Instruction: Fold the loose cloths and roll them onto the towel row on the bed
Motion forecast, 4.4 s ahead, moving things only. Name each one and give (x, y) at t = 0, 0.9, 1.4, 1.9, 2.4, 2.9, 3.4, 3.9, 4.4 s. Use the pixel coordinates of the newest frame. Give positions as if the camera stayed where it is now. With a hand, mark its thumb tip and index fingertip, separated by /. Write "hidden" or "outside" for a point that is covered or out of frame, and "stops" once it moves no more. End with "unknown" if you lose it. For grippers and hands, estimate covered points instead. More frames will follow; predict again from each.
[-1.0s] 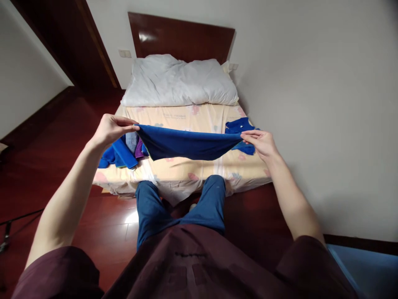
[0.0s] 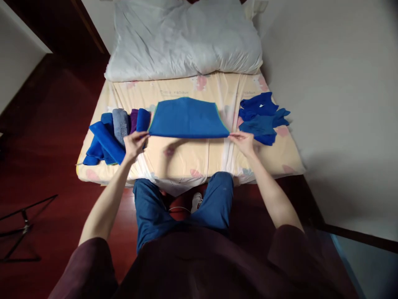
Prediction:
blue towel with green trim: (187, 119) (188, 148) (187, 150) stops
left hand: (149, 136)/(148, 134) (157, 168)/(155, 164) (157, 169)/(154, 170) (158, 172)/(156, 173) (156, 174)/(154, 171) (178, 179)/(186, 170) (176, 175)/(180, 172) (166, 172)/(170, 171) (169, 175)/(172, 174)
right hand: (228, 137)/(230, 135) (217, 165)/(220, 164) (219, 169)/(220, 168) (219, 170)/(219, 170) (221, 170)/(221, 168) (191, 177)/(187, 169) (208, 169)/(208, 164) (218, 166)/(220, 164) (219, 171)/(217, 164)

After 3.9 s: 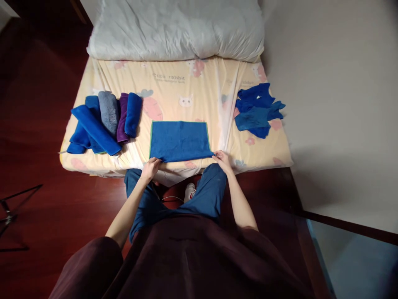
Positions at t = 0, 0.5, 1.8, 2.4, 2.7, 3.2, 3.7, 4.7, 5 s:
left hand: (158, 163)/(163, 162) (161, 166)/(164, 165) (156, 123)/(153, 122) (170, 122)/(168, 116) (178, 129)/(177, 121) (183, 159)/(185, 150) (150, 168)/(153, 161) (151, 156)/(153, 154) (148, 159)/(150, 158)
right hand: (211, 157)/(213, 155) (212, 163)/(211, 155) (201, 121)/(204, 125) (198, 122)/(200, 116) (191, 128)/(193, 121) (185, 157)/(185, 147) (202, 164)/(199, 160) (208, 158)/(204, 153) (210, 160)/(208, 157)

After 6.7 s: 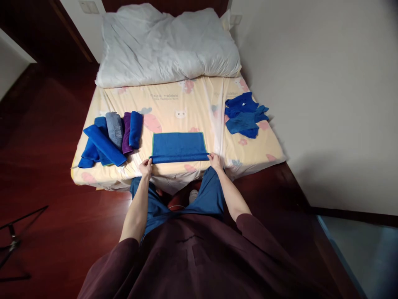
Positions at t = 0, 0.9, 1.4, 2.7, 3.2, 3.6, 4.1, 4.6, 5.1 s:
blue towel with green trim: (179, 147) (179, 148) (178, 147) (181, 155) (180, 152) (179, 154) (179, 154) (179, 153) (179, 160)
left hand: (151, 159)/(151, 160) (152, 166)/(150, 161) (159, 166)/(162, 157) (151, 168)/(155, 166) (151, 164)/(151, 166) (149, 164)/(149, 165) (156, 166)/(156, 161) (155, 165)/(159, 158) (150, 171)/(153, 165)
right hand: (208, 156)/(208, 157) (210, 156)/(207, 152) (203, 164)/(199, 157) (213, 165)/(207, 162) (211, 160)/(210, 160) (210, 160)/(209, 163) (203, 166)/(199, 159) (205, 163)/(201, 159) (208, 168)/(203, 162)

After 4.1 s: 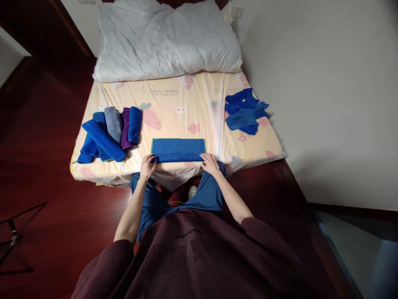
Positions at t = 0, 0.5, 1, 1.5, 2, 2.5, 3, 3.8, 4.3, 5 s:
blue towel with green trim: (178, 150) (178, 149) (179, 155) (179, 154) (180, 154) (179, 153) (179, 159) (179, 154) stops
left hand: (155, 161)/(156, 156) (155, 160)/(159, 154) (149, 166)/(153, 161) (150, 156)/(150, 160) (150, 154)/(149, 155) (156, 161)/(161, 152) (150, 167)/(157, 160) (151, 152)/(149, 152) (167, 160)/(167, 152) (160, 156)/(160, 160)
right hand: (203, 162)/(199, 155) (205, 159)/(201, 155) (208, 164)/(203, 158) (208, 156)/(210, 152) (209, 157)/(209, 153) (203, 162)/(200, 154) (207, 165)/(201, 160) (206, 154)/(208, 151) (192, 163)/(190, 154) (201, 157)/(197, 151)

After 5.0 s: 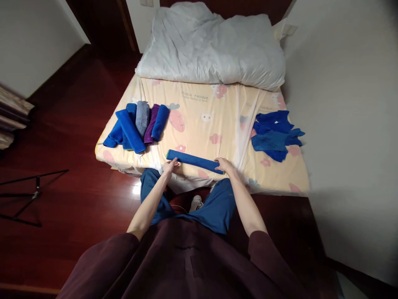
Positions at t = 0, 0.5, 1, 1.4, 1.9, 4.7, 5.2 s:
blue towel with green trim: (195, 161) (196, 160) (179, 132) (156, 128) (154, 128) (142, 127) (142, 127)
medium blue towel: (275, 141) (275, 141) (275, 141) (275, 141) (275, 141) hidden (229, 164)
small dark blue cloth: (278, 155) (278, 155) (278, 155) (278, 155) (278, 155) (278, 155) (261, 141)
left hand: (177, 157)/(175, 161) (177, 150)/(173, 155) (165, 120)/(163, 119) (137, 113)/(134, 113) (131, 113)/(129, 112) (194, 161)/(194, 163) (194, 163)/(194, 165)
right hand: (216, 168)/(214, 161) (217, 172)/(215, 165) (186, 159)/(185, 153) (155, 154)/(154, 149) (154, 153)/(153, 149) unknown

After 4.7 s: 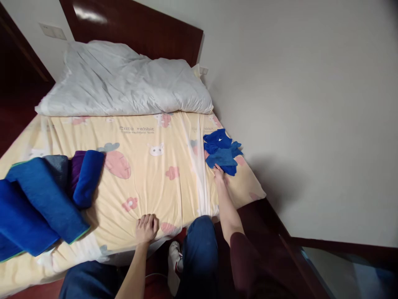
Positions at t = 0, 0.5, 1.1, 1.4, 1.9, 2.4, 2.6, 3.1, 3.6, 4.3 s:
medium blue towel: hidden (199, 202) (180, 229) (145, 265) (126, 293) (127, 292) (128, 295) (116, 285) (136, 276) (163, 262)
small dark blue cloth: (230, 169) (217, 169) (229, 205) (223, 195) (210, 173) (225, 170) (230, 168) stops
left hand: (155, 218)/(155, 220) (155, 224)/(156, 225) outside/(123, 296) outside outside outside outside outside outside outside

